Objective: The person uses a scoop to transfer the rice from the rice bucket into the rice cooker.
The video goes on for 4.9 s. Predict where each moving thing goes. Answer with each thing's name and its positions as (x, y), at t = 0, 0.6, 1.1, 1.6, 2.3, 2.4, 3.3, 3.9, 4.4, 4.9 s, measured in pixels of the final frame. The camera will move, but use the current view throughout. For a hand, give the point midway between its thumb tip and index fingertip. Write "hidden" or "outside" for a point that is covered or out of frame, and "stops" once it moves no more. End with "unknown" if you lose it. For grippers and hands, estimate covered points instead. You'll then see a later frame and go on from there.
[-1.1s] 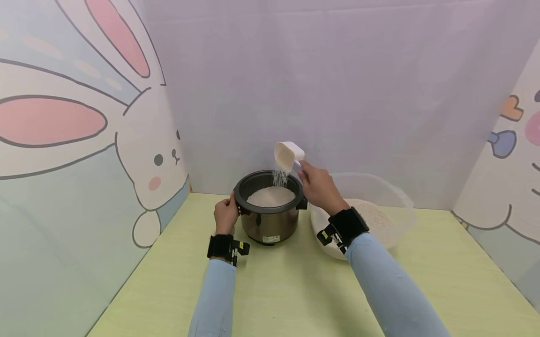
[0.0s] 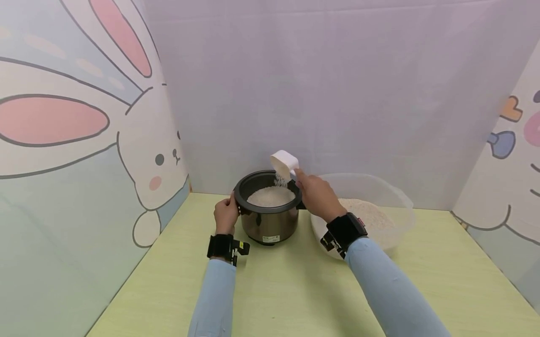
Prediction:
white plastic scoop with gray-blue handle: (287, 164) (287, 171) (318, 167) (355, 175) (370, 193) (370, 194) (358, 213) (343, 218) stops
right hand: (299, 178) (299, 185) (330, 179) (365, 187) (379, 208) (380, 210) (370, 220) (353, 223) (352, 221) (353, 218)

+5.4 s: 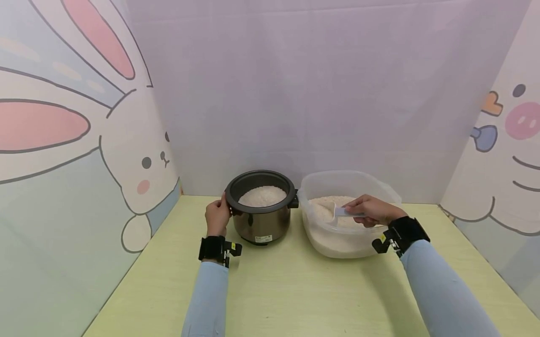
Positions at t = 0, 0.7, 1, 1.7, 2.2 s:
white plastic scoop with gray-blue handle: (331, 213) (331, 202) (334, 193) (330, 171) (309, 162)
right hand: (346, 209) (350, 203) (354, 197) (348, 178) (321, 173)

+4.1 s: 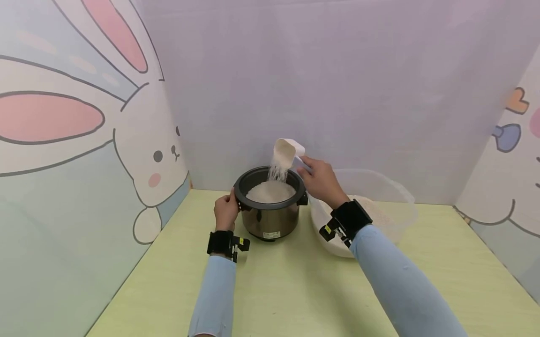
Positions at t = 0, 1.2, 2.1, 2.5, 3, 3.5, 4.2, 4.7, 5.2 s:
white plastic scoop with gray-blue handle: (290, 152) (289, 146) (284, 153) (284, 158) (322, 154) (349, 169) (358, 192) (363, 201) (348, 209)
right hand: (303, 162) (301, 161) (297, 170) (300, 173) (336, 171) (362, 182) (369, 205) (375, 212) (357, 217)

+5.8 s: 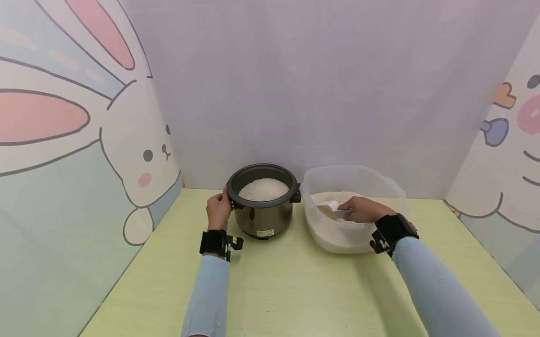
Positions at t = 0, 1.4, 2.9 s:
white plastic scoop with gray-blue handle: (332, 211) (332, 209) (321, 157)
right hand: (341, 215) (340, 207) (334, 166)

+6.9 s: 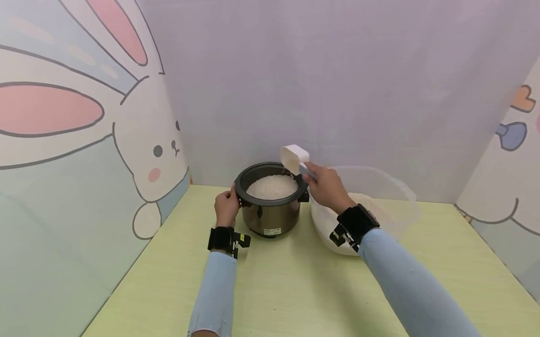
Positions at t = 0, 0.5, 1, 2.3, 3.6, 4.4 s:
white plastic scoop with gray-blue handle: (296, 159) (292, 154) (291, 147) (314, 151) (307, 216) (307, 234)
right hand: (308, 168) (305, 167) (305, 165) (318, 170) (305, 235) (306, 247)

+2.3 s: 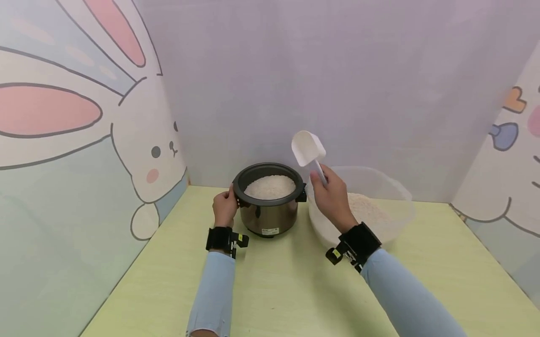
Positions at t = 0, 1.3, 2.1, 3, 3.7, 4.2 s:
white plastic scoop with gray-blue handle: (310, 152) (304, 216) (304, 233) (302, 236) stops
right hand: (315, 171) (303, 235) (304, 246) stops

